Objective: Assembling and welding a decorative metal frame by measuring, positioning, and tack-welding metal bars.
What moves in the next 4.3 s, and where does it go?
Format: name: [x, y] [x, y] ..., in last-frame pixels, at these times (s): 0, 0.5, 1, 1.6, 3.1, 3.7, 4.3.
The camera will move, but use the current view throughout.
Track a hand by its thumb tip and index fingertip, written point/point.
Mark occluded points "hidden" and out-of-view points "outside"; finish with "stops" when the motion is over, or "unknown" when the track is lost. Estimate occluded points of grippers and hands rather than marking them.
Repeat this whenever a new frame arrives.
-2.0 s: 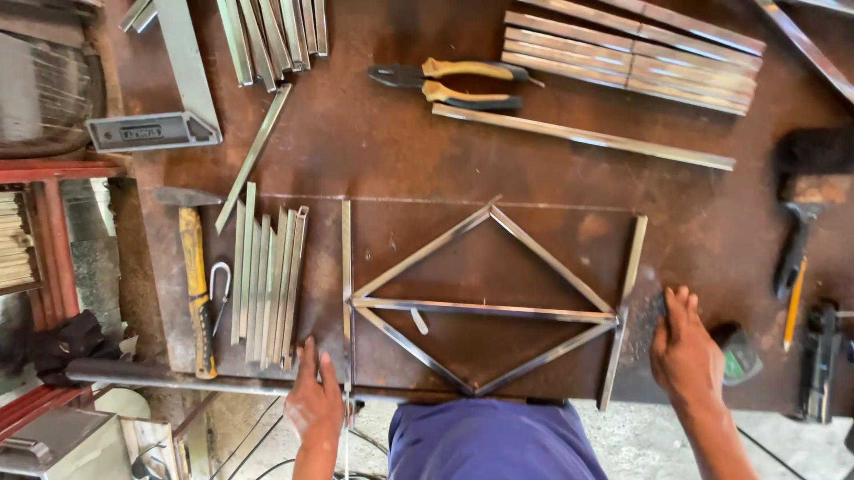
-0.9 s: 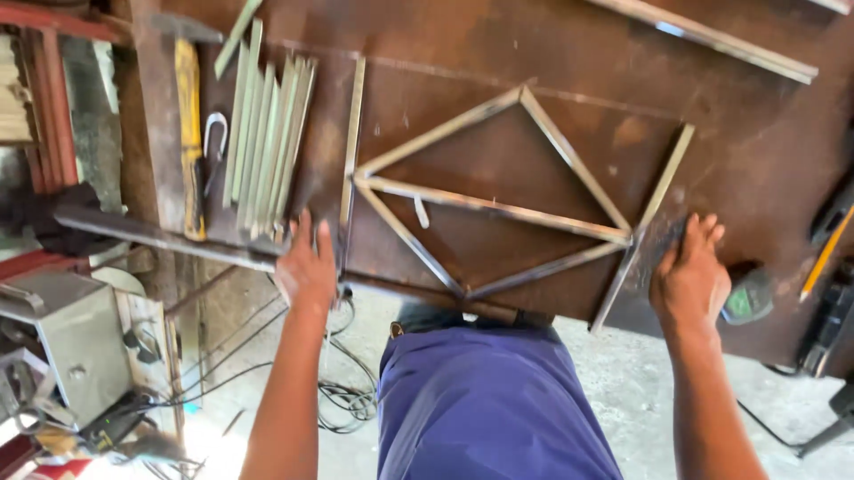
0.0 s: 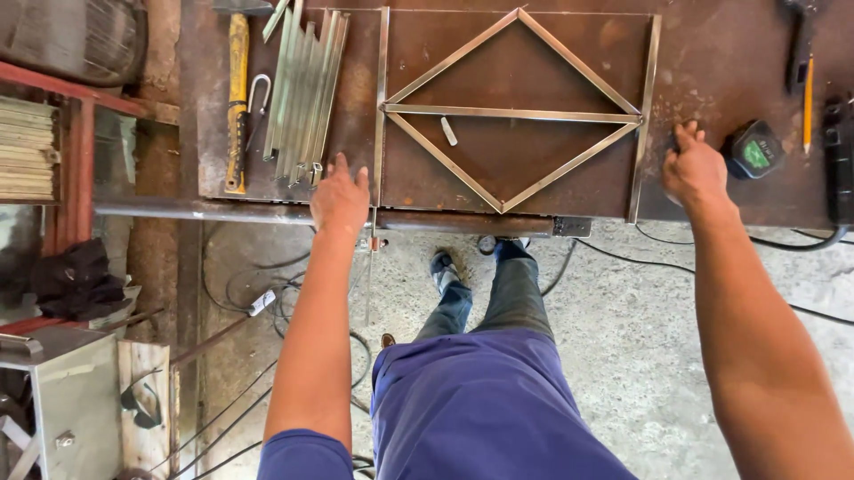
short steel bar: [330, 96] [330, 96] [330, 96] [330, 96] [330, 96] [327, 95] [315, 81]
left hand: [363, 171]/[334, 156] [384, 178]/[335, 157] [394, 176]/[334, 148] [407, 173]/[348, 154] [329, 126]/[304, 115] [328, 131]/[309, 129] [323, 127]/[321, 131]
right hand: [678, 154]/[682, 132] [674, 167]/[678, 136] [669, 157]/[676, 125] [646, 150]/[662, 126] [616, 173]/[658, 165] stops

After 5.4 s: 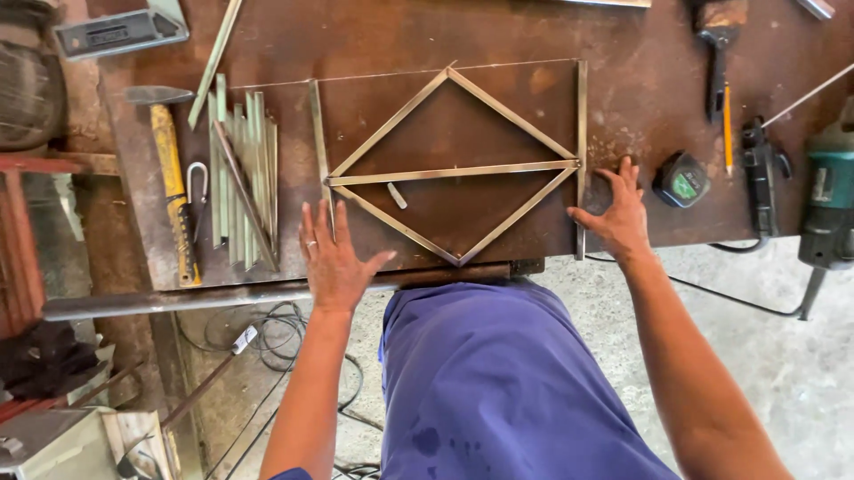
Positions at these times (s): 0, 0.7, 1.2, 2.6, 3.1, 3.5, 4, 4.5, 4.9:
left hand: [396, 256]/[339, 200] [422, 266]/[371, 199] [437, 267]/[373, 203] [356, 206]/[341, 164] [355, 210]/[331, 155] [338, 196]/[310, 177] [335, 205]/[323, 195] stops
right hand: [571, 213]/[600, 172] [567, 215]/[602, 163] [566, 206]/[600, 157] [578, 183]/[569, 144] [574, 180]/[574, 129] [462, 140]/[461, 113] [374, 151]/[365, 140] [362, 156]/[353, 149] [368, 160]/[358, 139]

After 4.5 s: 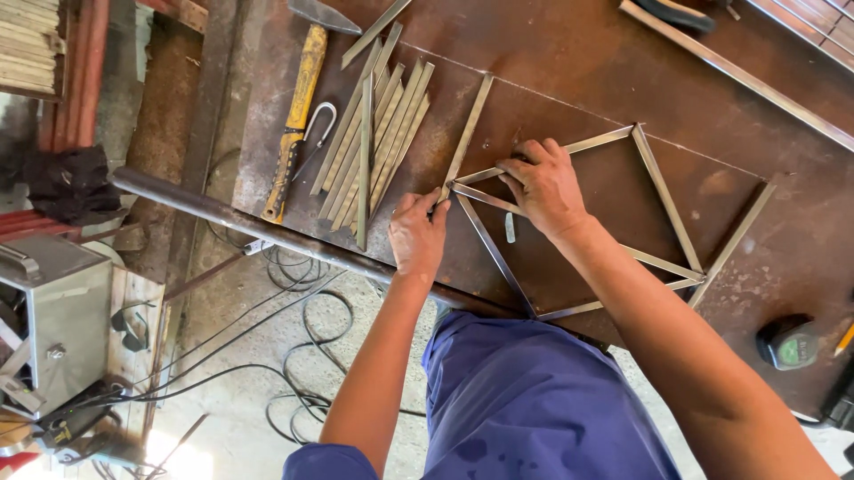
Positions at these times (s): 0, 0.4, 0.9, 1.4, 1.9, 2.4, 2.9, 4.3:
left hand: [449, 207]/[441, 192] [448, 207]/[437, 195] [590, 170]/[581, 150] [607, 148]/[598, 136] [609, 148]/[600, 134] [590, 223]/[591, 209] [520, 318]/[502, 321] [533, 337]/[521, 324]
right hand: [502, 177]/[498, 166] [515, 193]/[519, 170] [654, 212]/[671, 196] [666, 210]/[677, 199] [666, 212]/[677, 197] [780, 289]/[787, 282] [600, 330]/[605, 329] [598, 325]/[598, 325]

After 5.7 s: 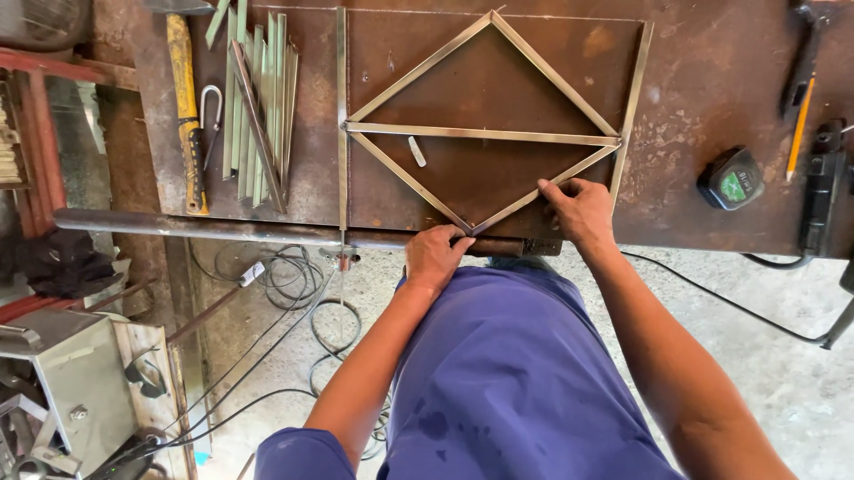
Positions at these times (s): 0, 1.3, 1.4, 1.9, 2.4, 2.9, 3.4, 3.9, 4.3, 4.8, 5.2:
left hand: [471, 241]/[463, 237] [467, 242]/[462, 224] [465, 246]/[461, 223] [438, 183]/[422, 167] [393, 110]/[377, 97] [356, 133]/[342, 126] [330, 170]/[308, 159] [327, 181]/[309, 174] [332, 184]/[308, 175] [366, 186]/[339, 161] [328, 188]/[324, 182]
right hand: [543, 186]/[552, 198] [538, 190]/[550, 201] [537, 193]/[550, 202] [567, 174]/[584, 175] [632, 87]/[638, 70] [601, 84]/[599, 68] [660, 195]/[663, 189] [622, 237]/[642, 213] [626, 233]/[645, 207] [623, 230]/[643, 203] [643, 204]/[665, 185]

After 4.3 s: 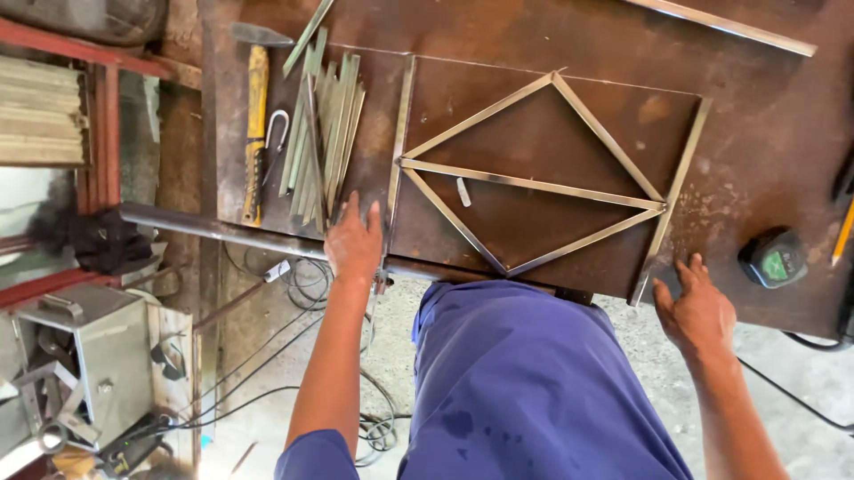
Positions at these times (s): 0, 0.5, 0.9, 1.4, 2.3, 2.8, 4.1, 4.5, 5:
long square steel bar: [683, 12] [683, 12] [683, 12] outside [470, 331] [499, 307] [502, 296] [499, 296] [489, 301]
left hand: [375, 207]/[351, 194] [409, 214]/[386, 187] [376, 218]/[373, 211] [397, 275]/[392, 270] [463, 277]/[471, 287] [442, 263]/[445, 278] [436, 258]/[446, 270] stops
right hand: [660, 288]/[682, 264] [657, 285]/[680, 259] [683, 265]/[707, 248] [738, 49]/[757, 14] [592, 327]/[593, 318] [614, 306]/[623, 297] [623, 297]/[628, 291] stops

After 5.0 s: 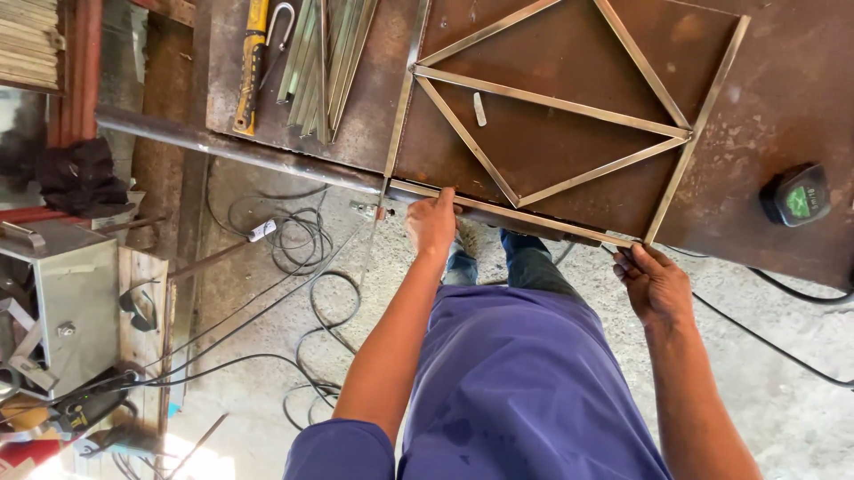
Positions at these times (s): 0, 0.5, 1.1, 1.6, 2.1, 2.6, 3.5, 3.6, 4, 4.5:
long square steel bar: [516, 215] [518, 213] [515, 213] [519, 214] [522, 216] [553, 206] outside outside outside outside
left hand: [448, 193]/[458, 209] [449, 194]/[459, 210] [447, 195]/[457, 210] [453, 196]/[462, 209] [455, 197]/[464, 210] [472, 172]/[487, 190] [613, 97]/[592, 30] [615, 96]/[594, 23] [621, 56]/outside [615, 61]/[620, 20]
right hand: [636, 248]/[641, 245] [639, 246]/[645, 243] [639, 247]/[641, 244] [643, 252]/[648, 247] [644, 254]/[648, 251] [668, 266]/[668, 239] outside outside outside outside

